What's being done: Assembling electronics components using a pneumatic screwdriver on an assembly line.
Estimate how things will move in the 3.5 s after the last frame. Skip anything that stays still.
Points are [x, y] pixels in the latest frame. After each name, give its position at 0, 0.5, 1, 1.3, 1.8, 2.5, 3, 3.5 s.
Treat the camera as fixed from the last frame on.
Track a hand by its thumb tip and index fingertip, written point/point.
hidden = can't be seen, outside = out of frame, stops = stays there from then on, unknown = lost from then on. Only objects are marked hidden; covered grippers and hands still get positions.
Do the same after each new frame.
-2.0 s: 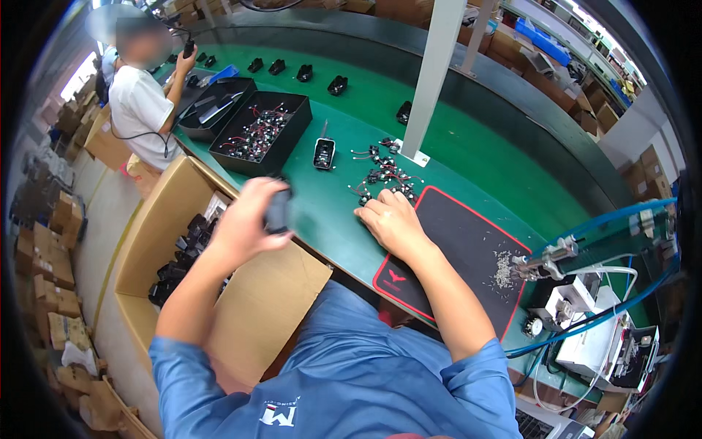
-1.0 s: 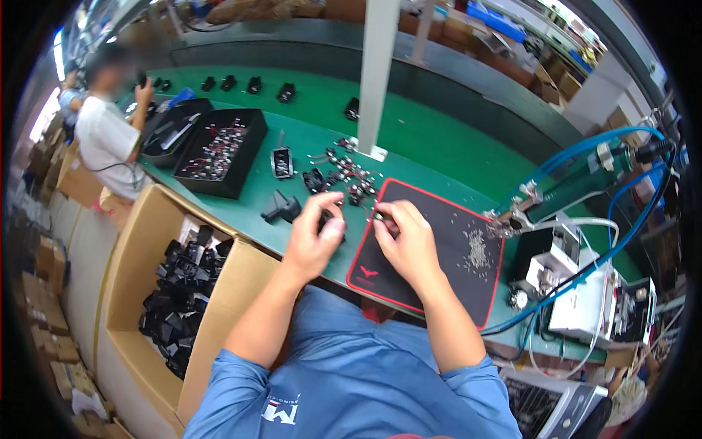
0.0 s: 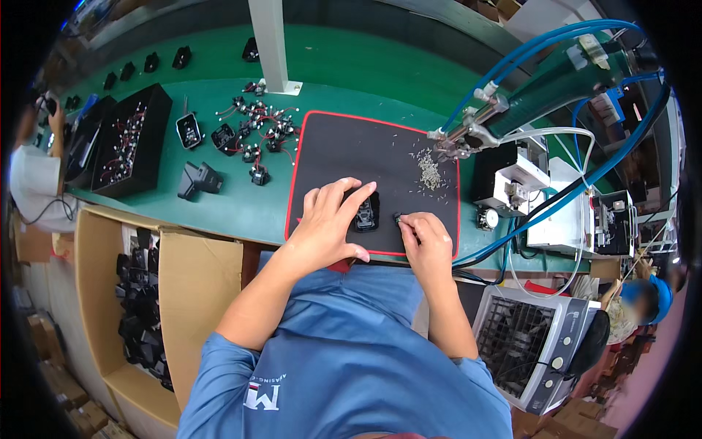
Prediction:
green pneumatic screwdriver: [543, 93] [543, 93] [543, 93] [543, 93] [532, 101] [511, 140] [516, 138] [516, 132]
black plastic housing: [365, 212] [372, 211] [376, 204] [370, 201] stops
small wired electronic component: [400, 219] [374, 223] [375, 216] [369, 210] [367, 213] [366, 212] [368, 213] hidden
left hand: [364, 260]/[373, 187] [367, 234]/[376, 188] [369, 230]/[383, 185] [372, 228]/[373, 196] [371, 232]/[364, 208] [372, 235]/[365, 208] [372, 238]/[366, 207] [365, 217]/[369, 208]
right hand: [403, 226]/[404, 220] [374, 228]/[376, 221] [378, 222]/[380, 209] [523, 166]/[552, 128] [602, 104]/[517, 44] [554, 184]/[453, 106] [573, 180]/[473, 96] [565, 178]/[458, 94]

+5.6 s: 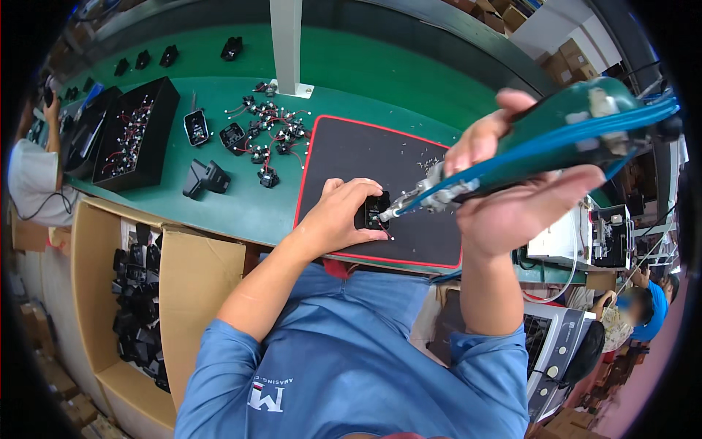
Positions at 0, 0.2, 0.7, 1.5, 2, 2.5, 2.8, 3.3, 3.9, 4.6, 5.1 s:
green pneumatic screwdriver: [543, 143] [532, 143] [514, 145] [498, 149] [598, 159] [559, 95] stops
black plastic housing: [375, 212] [373, 209] [372, 210] [372, 206] [355, 70] [330, 24] stops
black plastic housing: [216, 178] [216, 178] [216, 178] [216, 178] [216, 178] [217, 178] [217, 178] [215, 167] [357, 206] [372, 222] [370, 223]
small wired electronic component: [268, 177] [268, 177] [268, 177] [268, 177] [268, 177] [268, 177] [268, 177] [284, 163] [408, 244] [381, 229] [372, 234]
left hand: [380, 239]/[380, 194] [384, 239]/[385, 192] [385, 244]/[385, 191] [383, 241]/[383, 186] [356, 110]/[359, 71] [326, 104]/[352, 80] [217, 198]/[213, 147] [229, 188]/[216, 154] [351, 232]/[350, 217] [368, 249]/[390, 199] [368, 248]/[395, 200]
right hand: [606, 198]/[505, 89] [599, 183]/[494, 88] [561, 190]/[460, 103] [528, 196]/[433, 125] [633, 190]/[582, 110] [472, 209]/[509, 186] [270, 195]/[279, 176] [278, 168]/[281, 154] [399, 244]/[404, 230] [378, 239]/[382, 232] [375, 237]/[376, 231]

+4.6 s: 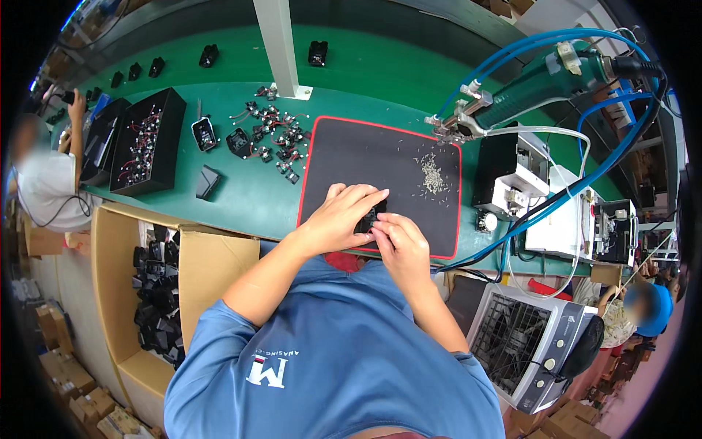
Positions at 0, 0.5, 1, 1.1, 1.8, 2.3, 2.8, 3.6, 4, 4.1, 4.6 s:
green pneumatic screwdriver: [537, 88] [537, 88] [537, 88] [547, 121] [501, 177] [493, 180] [547, 178] [468, 172] [544, 146] [577, 153] [553, 145]
black plastic housing: [372, 215] [369, 216] [374, 215] [373, 213] [372, 211] [371, 209] [371, 212] [368, 211] [372, 205] [368, 164] [345, 60]
left hand: [368, 240]/[386, 194] [369, 239]/[391, 194] [378, 238]/[375, 205] [378, 237]/[372, 209] [380, 240]/[371, 217] [377, 236]/[371, 217] [377, 238]/[374, 203] [376, 242]/[374, 192] [374, 226]/[380, 173] [372, 187]/[375, 131] [344, 82]/[352, 45]
right hand: [376, 232]/[379, 225] [374, 230]/[374, 225] [535, 207]/[547, 168] [580, 146]/[539, 96] [539, 228]/[443, 138] [530, 230]/[438, 150] [601, 248]/[488, 111] [502, 222]/[423, 145] [593, 200]/[496, 95] [629, 220]/[551, 94] [403, 229]/[422, 208]

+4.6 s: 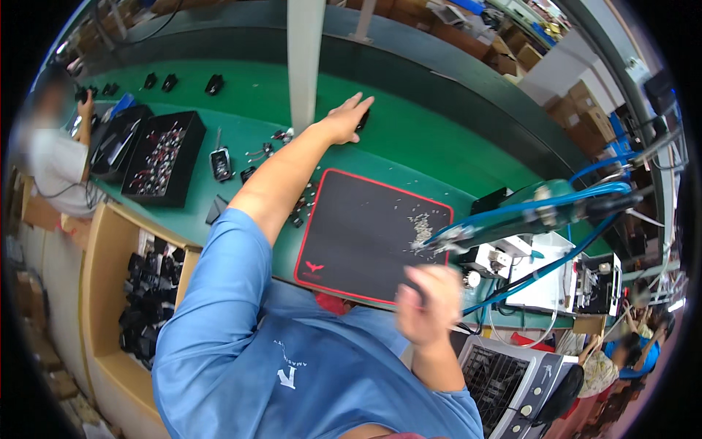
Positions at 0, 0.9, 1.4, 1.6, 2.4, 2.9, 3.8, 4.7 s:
green pneumatic screwdriver: [526, 214] [526, 214] [526, 214] [526, 214] [526, 214] [526, 214] [472, 246] [477, 250]
black plastic housing: [216, 209] [238, 217] [368, 270] [367, 278] [376, 277] [374, 270] [371, 264] [369, 263]
small wired electronic component: [296, 222] [386, 286] [391, 291] [389, 291] [378, 286] [372, 275] [368, 273] [366, 272]
left hand: [357, 138]/[368, 103] [247, 223]/[233, 207] [373, 291]/[375, 263] [365, 305]/[372, 267] [370, 295]/[385, 258] [368, 291]/[386, 253] [371, 289]/[371, 265] [372, 289]/[370, 268]
right hand: [395, 280]/[413, 264] [376, 281]/[382, 272] [383, 293]/[392, 283] [386, 296]/[391, 286] [377, 289]/[381, 286] [406, 292]/[421, 280] [488, 288]/[432, 215] [494, 293]/[433, 218]

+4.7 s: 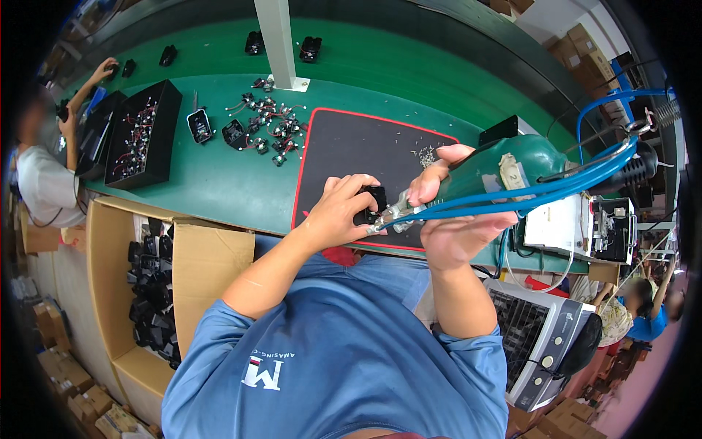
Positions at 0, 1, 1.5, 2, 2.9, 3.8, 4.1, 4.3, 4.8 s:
green pneumatic screwdriver: [494, 181] [493, 192] [505, 163] [474, 168] [546, 164] [526, 107] stops
black plastic housing: [371, 205] [368, 207] [373, 209] [370, 210] [343, 53] [317, 47] stops
black plastic housing: [235, 135] [235, 135] [235, 135] [235, 135] [235, 135] [235, 135] [235, 135] [246, 138] [256, 163]
small wired electronic component: [280, 159] [280, 159] [280, 159] [280, 159] hidden [275, 159] [285, 148] [328, 213] [397, 219]
left hand: [378, 234]/[373, 211] [373, 228]/[370, 212] [379, 235]/[383, 189] [378, 237]/[382, 189] [340, 70]/[351, 36] [149, 262]/[142, 250] [218, 170]/[213, 149] [238, 159]/[251, 128] [269, 173]/[266, 139]
right hand: [522, 231]/[439, 145] [519, 234]/[433, 157] [549, 220]/[451, 120] [501, 219]/[424, 138] [509, 192]/[542, 160] [285, 159]/[272, 150] [290, 156]/[288, 138] [334, 211]/[328, 197] [395, 223]/[396, 210]

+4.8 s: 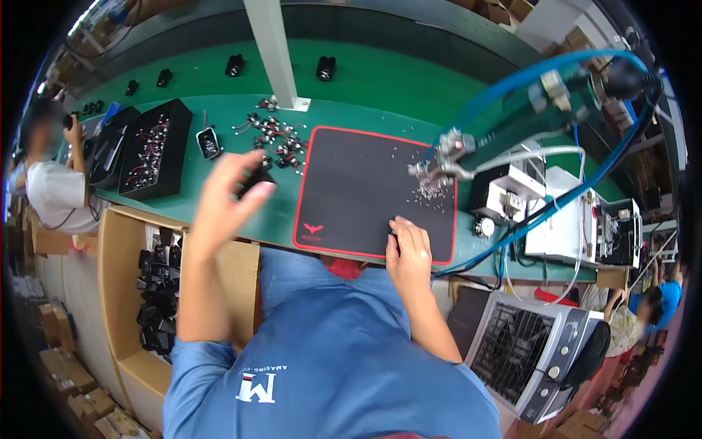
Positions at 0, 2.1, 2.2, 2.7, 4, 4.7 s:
green pneumatic screwdriver: [526, 119] [526, 119] [526, 119] [526, 119] [468, 179] [515, 160]
black plastic housing: [257, 181] [367, 230] [367, 229] [371, 223] stops
small wired electronic component: [394, 234] [368, 236] [370, 236] [368, 231] stops
left hand: [270, 191]/[267, 159] [369, 252]/[385, 210] [369, 252]/[382, 208] [374, 251]/[374, 216] [377, 252]/[370, 225] [377, 250]/[372, 212]
right hand: [393, 238]/[393, 226] [375, 242]/[376, 234] [377, 246]/[374, 234] [489, 199]/[539, 161] [484, 212]/[427, 150] [588, 213]/[463, 108]

